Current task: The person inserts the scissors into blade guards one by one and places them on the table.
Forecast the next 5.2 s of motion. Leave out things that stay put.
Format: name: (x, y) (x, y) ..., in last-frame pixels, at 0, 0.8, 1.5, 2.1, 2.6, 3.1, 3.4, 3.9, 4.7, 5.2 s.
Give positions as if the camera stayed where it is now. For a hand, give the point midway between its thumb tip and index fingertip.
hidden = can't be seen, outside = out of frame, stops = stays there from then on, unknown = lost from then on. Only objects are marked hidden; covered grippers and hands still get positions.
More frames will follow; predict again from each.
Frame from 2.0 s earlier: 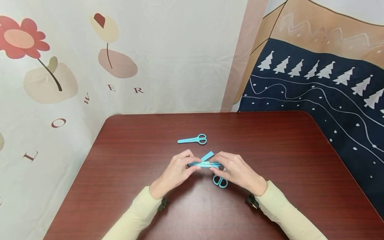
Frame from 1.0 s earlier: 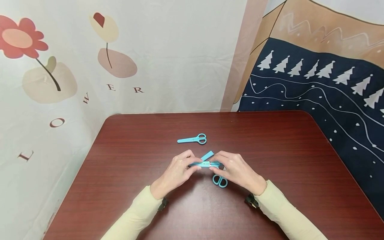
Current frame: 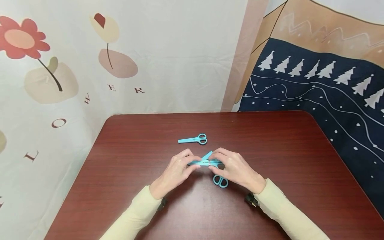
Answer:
light blue scissors: (211, 163) (210, 163) (210, 164) (209, 164) (208, 164) (207, 161) (202, 157) (198, 152) stops
light blue blade guard: (199, 163) (200, 163) (199, 165) (198, 164) (199, 164) (195, 161) (191, 157) (189, 153) stops
left hand: (195, 165) (196, 165) (198, 166) (198, 166) (197, 165) (192, 162) (188, 158) (183, 153) stops
right hand: (205, 165) (205, 165) (206, 166) (205, 166) (204, 167) (207, 162) (214, 160) (221, 159) stops

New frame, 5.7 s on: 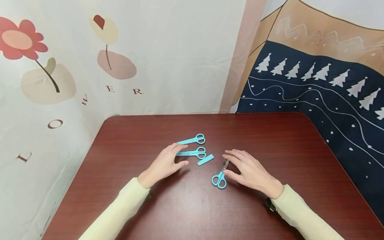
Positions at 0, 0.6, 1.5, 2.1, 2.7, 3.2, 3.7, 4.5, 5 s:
light blue scissors: (221, 175) (221, 176) (239, 172) (239, 170) (242, 168) (248, 167) stops
light blue blade guard: (206, 159) (206, 159) (206, 159) (206, 159) (206, 159) (210, 158) (210, 161) (207, 169) (207, 171)
left hand: (182, 155) (180, 157) (182, 158) (184, 160) (198, 161) (208, 159) (209, 162) (204, 171) (202, 174)
right hand: (218, 165) (213, 179) (228, 178) (231, 174) (238, 172) (245, 172) stops

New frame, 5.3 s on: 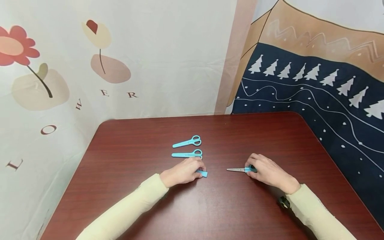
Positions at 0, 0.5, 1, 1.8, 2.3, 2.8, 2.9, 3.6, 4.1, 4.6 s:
light blue scissors: (244, 169) (241, 168) (231, 165) (214, 163) (212, 163) (210, 164) (210, 164) (207, 165) stops
light blue blade guard: (202, 173) (202, 169) (194, 165) (182, 163) (184, 164) (186, 165) (186, 165) (188, 166) stops
left hand: (198, 175) (198, 171) (191, 167) (180, 165) (183, 165) (186, 168) (186, 168) (188, 169) stops
right hand: (243, 172) (240, 171) (229, 168) (212, 166) (210, 166) (208, 167) (208, 167) (204, 168) stops

